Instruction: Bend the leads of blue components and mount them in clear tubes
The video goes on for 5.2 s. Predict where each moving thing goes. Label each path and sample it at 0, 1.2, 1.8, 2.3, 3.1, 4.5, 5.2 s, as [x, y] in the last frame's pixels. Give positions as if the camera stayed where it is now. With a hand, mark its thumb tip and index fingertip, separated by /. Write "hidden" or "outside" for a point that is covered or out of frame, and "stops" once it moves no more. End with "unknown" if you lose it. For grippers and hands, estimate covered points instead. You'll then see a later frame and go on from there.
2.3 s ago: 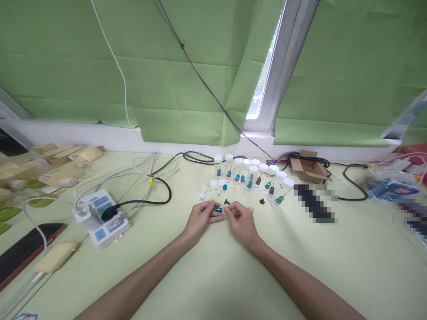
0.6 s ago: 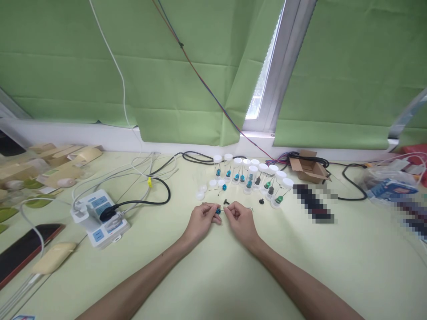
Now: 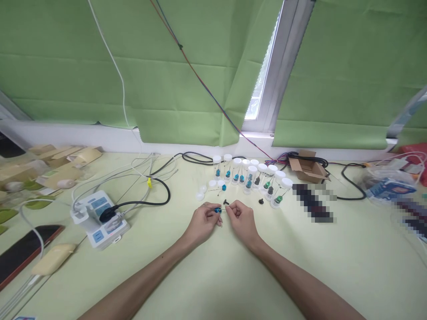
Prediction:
left hand: [222, 213]/[224, 210] [222, 216]/[228, 218] [222, 216]/[224, 216] [222, 216]/[226, 218] [222, 216]/[225, 217] [220, 214]/[221, 215] [221, 215]/[219, 216]
right hand: [227, 206]/[230, 215] [227, 203]/[230, 212] [229, 202]/[230, 217] [229, 200]/[227, 214] [229, 203]/[231, 205] [226, 205]/[226, 210] [227, 206]/[223, 210]

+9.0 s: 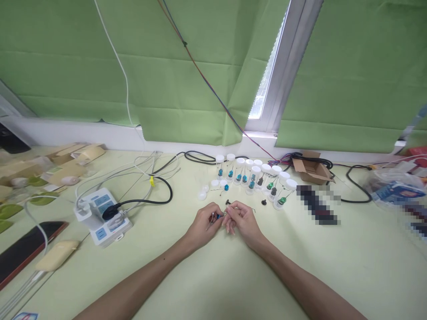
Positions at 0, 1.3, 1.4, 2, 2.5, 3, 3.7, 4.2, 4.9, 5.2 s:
left hand: [223, 217]/[221, 221] [224, 217]/[222, 221] [225, 217]/[223, 221] [226, 215]/[226, 213] [226, 214]/[226, 212] [208, 196]/[226, 209] [214, 200]/[226, 209] [215, 202]/[225, 209] [217, 204]/[227, 210] [218, 208]/[227, 211]

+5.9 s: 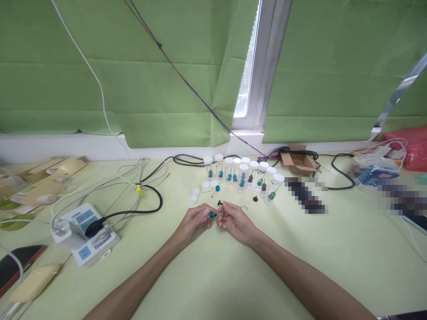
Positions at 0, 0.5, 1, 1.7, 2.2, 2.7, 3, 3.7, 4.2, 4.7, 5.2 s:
left hand: [208, 210]/[218, 212] [205, 206]/[218, 211] [206, 206]/[218, 211] [209, 210]/[219, 213] [206, 207]/[217, 212] [201, 203]/[215, 208] [201, 203]/[215, 209] [207, 208]/[218, 212] stops

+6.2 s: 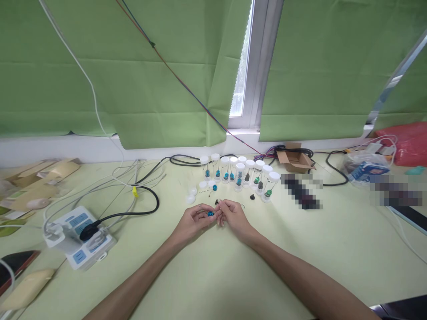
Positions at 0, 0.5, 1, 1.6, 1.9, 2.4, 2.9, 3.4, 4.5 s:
blue component with wire lead: [210, 213] [210, 214] [210, 215] [211, 215] [210, 215] [210, 216] [207, 215] [202, 211] [201, 208]
left hand: [215, 216]/[216, 212] [215, 215]/[216, 214] [215, 218]/[215, 215] [216, 216]/[216, 216] [217, 216]/[216, 215] [215, 216]/[217, 217] [212, 214]/[214, 216] [208, 210]/[209, 212] [198, 209]/[197, 202]

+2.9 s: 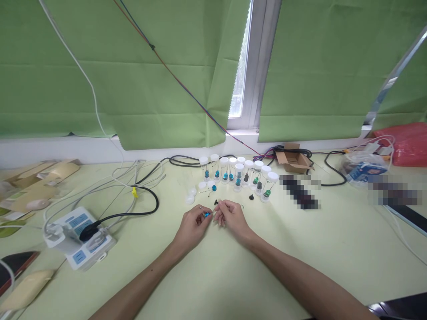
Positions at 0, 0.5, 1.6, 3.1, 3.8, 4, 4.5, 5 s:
blue component with wire lead: [207, 215] [201, 212] [201, 208] stops
thin metal pin: [215, 212] [214, 212] [215, 213] [216, 214] [214, 212] [217, 212] [235, 195] [230, 200]
left hand: [212, 214]/[214, 216] [207, 211]/[209, 212] [197, 210]/[196, 203] [213, 219]/[214, 227] [212, 218]/[213, 227] [210, 217]/[216, 213] [215, 210]/[221, 203] [221, 207]/[227, 206]

